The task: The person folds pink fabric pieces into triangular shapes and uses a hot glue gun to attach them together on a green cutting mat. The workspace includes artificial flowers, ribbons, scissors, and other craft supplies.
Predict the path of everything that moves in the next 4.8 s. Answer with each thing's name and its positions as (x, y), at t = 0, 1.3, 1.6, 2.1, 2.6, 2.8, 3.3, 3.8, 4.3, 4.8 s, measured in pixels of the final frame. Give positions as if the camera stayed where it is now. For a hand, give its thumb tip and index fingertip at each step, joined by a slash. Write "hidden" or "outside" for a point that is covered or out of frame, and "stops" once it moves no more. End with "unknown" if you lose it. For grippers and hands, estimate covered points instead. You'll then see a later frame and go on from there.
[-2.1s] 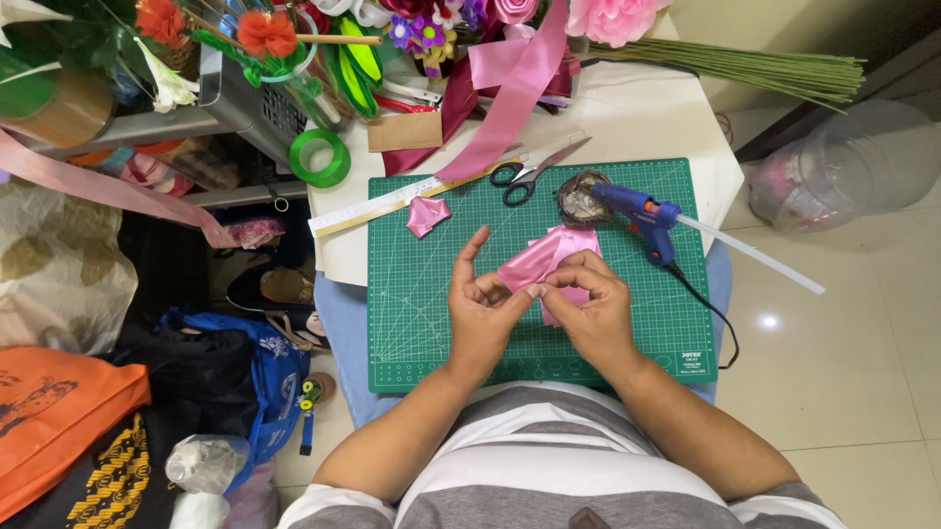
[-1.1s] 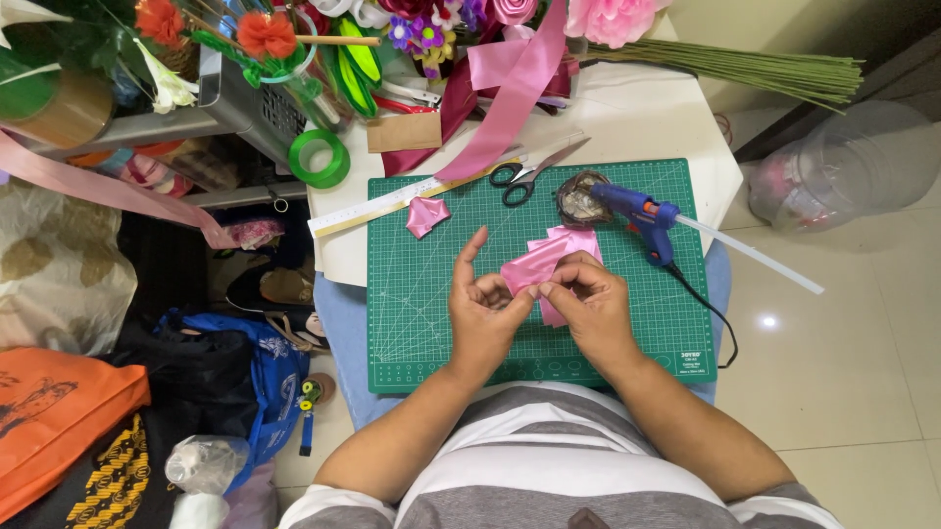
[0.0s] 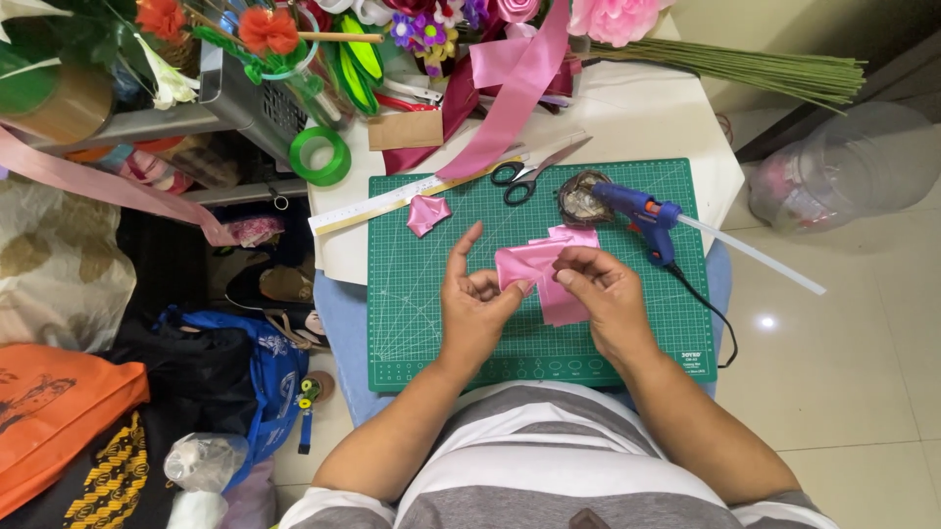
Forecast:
pink satin ribbon piece: (528, 264) (530, 299) (528, 303) (531, 301) (531, 294) (530, 296) (534, 312) (532, 315) (530, 314) (524, 312)
left hand: (523, 287)/(478, 232) (533, 296)/(511, 242) (526, 292)/(506, 244) (529, 290)/(506, 244) (541, 295)/(512, 235) (539, 293)/(511, 237) (534, 287)/(511, 237) (528, 287)/(511, 240) (526, 287)/(505, 241) (526, 282)/(500, 246)
right hand: (555, 274)/(558, 253) (551, 283)/(561, 260) (548, 291)/(544, 284) (552, 290)/(549, 282) (547, 277)/(549, 271) (548, 277)/(551, 272) (545, 295)/(541, 290) (547, 296)/(541, 291) (544, 302)/(535, 290) (549, 299)/(530, 288)

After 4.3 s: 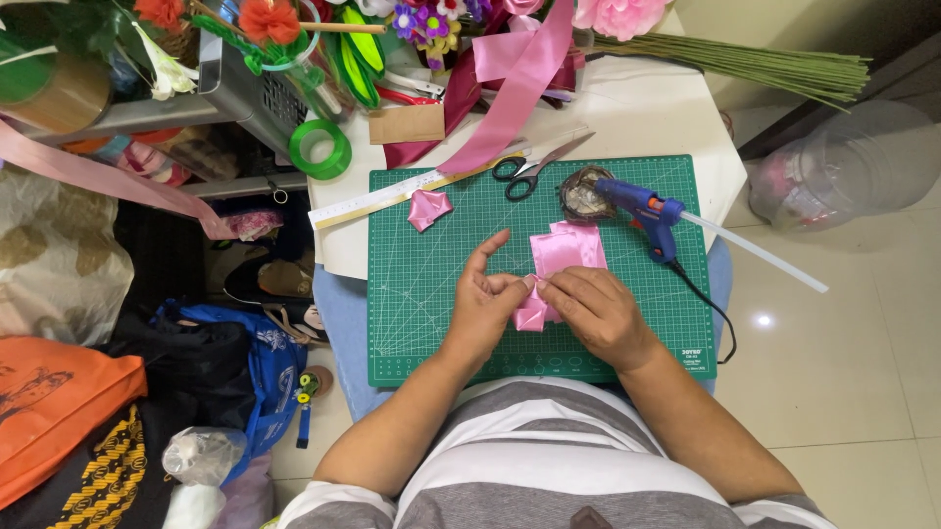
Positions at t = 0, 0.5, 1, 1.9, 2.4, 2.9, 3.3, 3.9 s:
pink satin ribbon piece: (531, 310) (525, 308) (521, 289) (536, 275) (536, 272) (526, 271) (519, 273) (526, 277)
left hand: (527, 283)/(506, 237) (527, 278)/(501, 241) (524, 270)/(485, 225) (554, 291)/(502, 235) (549, 289)/(503, 233) (536, 285)/(498, 235) (524, 292)/(490, 227) (526, 299)/(490, 229)
right hand: (546, 299)/(537, 287) (551, 295)/(532, 284) (550, 281)/(544, 271) (553, 273)/(556, 277) (554, 273)/(558, 277) (543, 274)/(544, 275) (553, 269)/(546, 251) (531, 294)/(538, 252)

